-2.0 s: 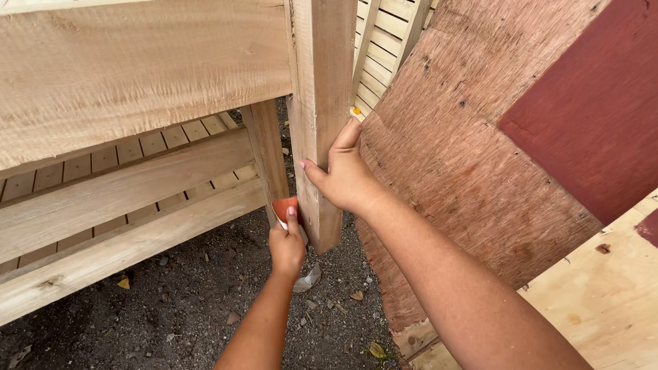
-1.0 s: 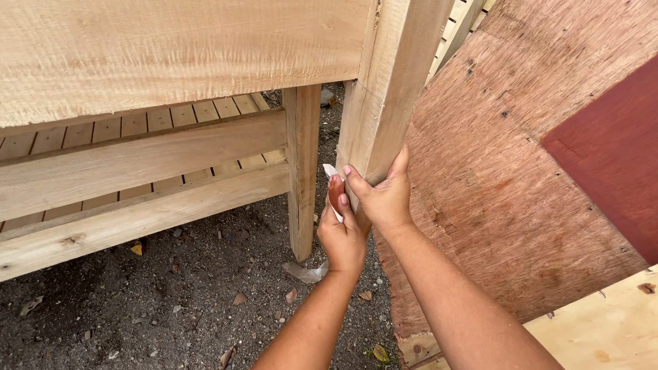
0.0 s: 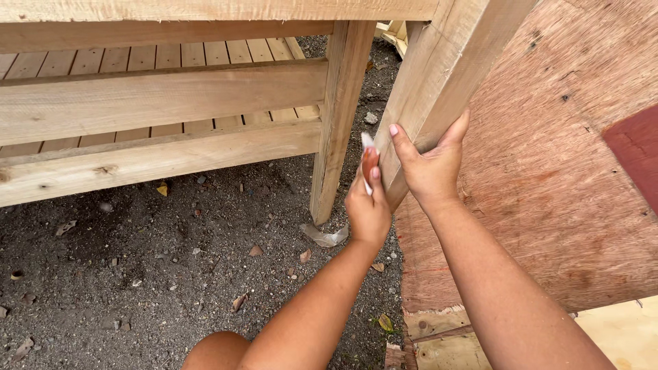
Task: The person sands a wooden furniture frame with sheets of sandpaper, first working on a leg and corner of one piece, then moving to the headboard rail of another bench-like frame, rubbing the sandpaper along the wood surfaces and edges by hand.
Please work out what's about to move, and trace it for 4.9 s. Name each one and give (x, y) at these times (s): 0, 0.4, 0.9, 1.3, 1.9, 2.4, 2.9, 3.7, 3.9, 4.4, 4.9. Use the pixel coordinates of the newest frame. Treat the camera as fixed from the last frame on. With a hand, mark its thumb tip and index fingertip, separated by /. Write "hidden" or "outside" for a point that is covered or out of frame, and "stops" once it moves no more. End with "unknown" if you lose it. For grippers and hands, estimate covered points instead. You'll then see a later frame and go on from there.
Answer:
orange sandpaper sheet with white back: (369, 162) (372, 172) (366, 208) (365, 207) (370, 173) (422, 155) (440, 117) (405, 174) (454, 85) (413, 146) (379, 201)
left hand: (374, 161)/(373, 142) (373, 176)/(371, 161) (375, 196)/(373, 182) (376, 197)/(373, 181) (384, 196)/(355, 139) (429, 186)/(374, 86) (437, 102)/(387, 58) (398, 162)/(365, 126) (449, 72)/(391, 32) (425, 137)/(375, 101) (386, 198)/(350, 169)
right hand: (395, 128)/(456, 96) (393, 127)/(455, 95) (393, 127)/(452, 92) (393, 128)/(452, 94) (391, 135)/(445, 96) (430, 159)/(424, 153) (435, 148)/(431, 143) (408, 188)/(410, 188) (456, 115)/(457, 118) (412, 165)/(415, 164) (387, 212)/(389, 210)

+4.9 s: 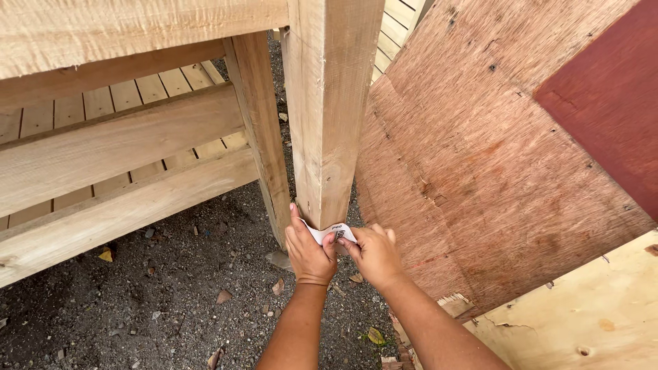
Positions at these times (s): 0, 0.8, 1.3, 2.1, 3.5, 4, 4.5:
orange sandpaper sheet with white back: (329, 232) (341, 144) (325, 230) (240, 165) (287, 112) (286, 176) (287, 194)
left hand: (334, 229)/(287, 206) (367, 136)/(264, 109) (339, 225)/(283, 203) (244, 175)/(226, 143) (343, 103)/(313, 44) (287, 180)/(290, 163) (284, 181)/(301, 175)
right hand: (342, 242)/(345, 237) (356, 156)/(353, 146) (339, 235)/(344, 233) (320, 243)/(327, 212) (365, 115)/(345, 104) (324, 142)/(341, 103) (311, 151)/(352, 96)

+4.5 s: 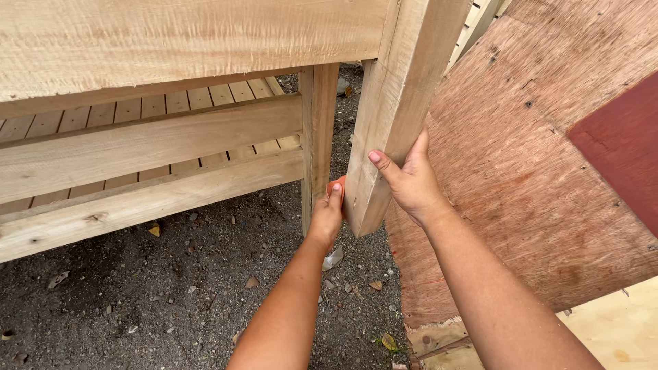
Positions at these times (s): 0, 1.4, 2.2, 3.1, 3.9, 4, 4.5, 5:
orange sandpaper sheet with white back: (337, 190) (353, 151) (346, 275) (361, 218) (371, 201) (383, 193) (419, 144) (453, 62)
left hand: (338, 178)/(350, 177) (371, 172)/(366, 148) (342, 243)/(348, 252) (344, 150)/(358, 166) (338, 150)/(359, 164) (339, 151)/(359, 164) (353, 149)/(336, 120) (362, 113)/(348, 99)
right hand: (372, 154)/(407, 116) (374, 157)/(404, 118) (364, 280)/(362, 266) (347, 214)/(382, 194) (359, 197)/(394, 178) (369, 190)/(399, 168) (423, 122)/(406, 127) (441, 65)/(407, 53)

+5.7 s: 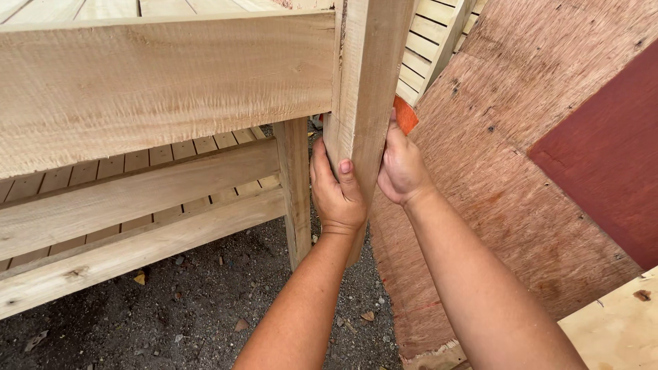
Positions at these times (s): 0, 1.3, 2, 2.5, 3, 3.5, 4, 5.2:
orange sandpaper sheet with white back: (402, 117) (376, 237) (394, 176) (392, 263) (271, 224) (320, 235) (324, 216) (314, 167)
left hand: (347, 159)/(319, 134) (345, 158)/(319, 135) (347, 159)/(319, 134) (365, 287)/(319, 231) (265, 232)/(270, 223) (316, 185)/(331, 198) (315, 163)/(328, 173) (313, 148)/(321, 140)
right hand: (391, 120)/(358, 115) (373, 222)/(365, 206) (388, 176)/(359, 169) (399, 274)/(399, 273) (362, 206)/(393, 168) (334, 157)/(387, 132) stops

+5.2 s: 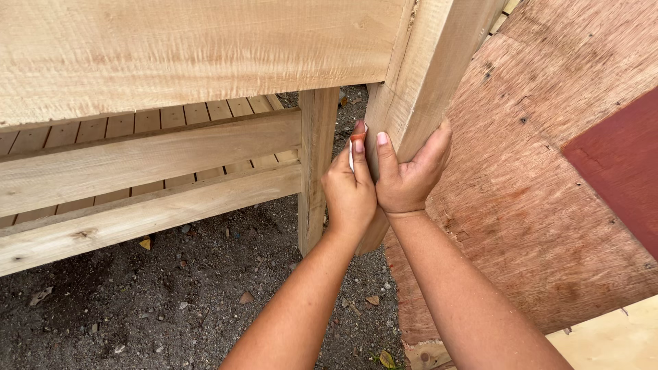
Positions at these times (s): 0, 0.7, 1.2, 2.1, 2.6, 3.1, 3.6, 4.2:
orange sandpaper sheet with white back: (356, 147) (349, 165) (348, 210) (342, 228) (344, 234) (345, 238) (361, 158) (357, 119)
left hand: (359, 125)/(364, 117) (355, 134)/(361, 124) (351, 160)/(362, 181) (347, 188)/(361, 200) (345, 192)/(359, 204) (342, 194)/(356, 205) (364, 139)/(367, 126) (362, 103)/(378, 114)
right hand: (381, 137)/(439, 113) (380, 136)/(442, 112) (382, 136)/(440, 109) (384, 135)/(439, 109) (383, 135)/(441, 110) (382, 136)/(440, 110) (392, 139)/(443, 111) (462, 2)/(433, 21)

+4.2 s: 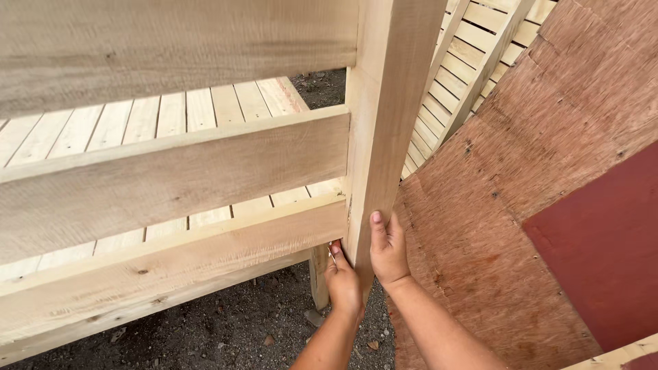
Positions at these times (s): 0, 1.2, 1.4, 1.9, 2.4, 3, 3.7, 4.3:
orange sandpaper sheet with white back: (333, 252) (370, 164) (481, 187) (450, 22) outside (413, 74) (407, 12) outside
left hand: (334, 246)/(349, 244) (311, 99)/(346, 126) (318, 120)/(314, 115) outside outside outside outside outside
right hand: (376, 216)/(369, 210) (439, 183)/(400, 184) (541, 203)/(507, 195) (418, 70)/(414, 44) outside (417, 60)/(374, 76) (418, 17)/(363, 45) outside

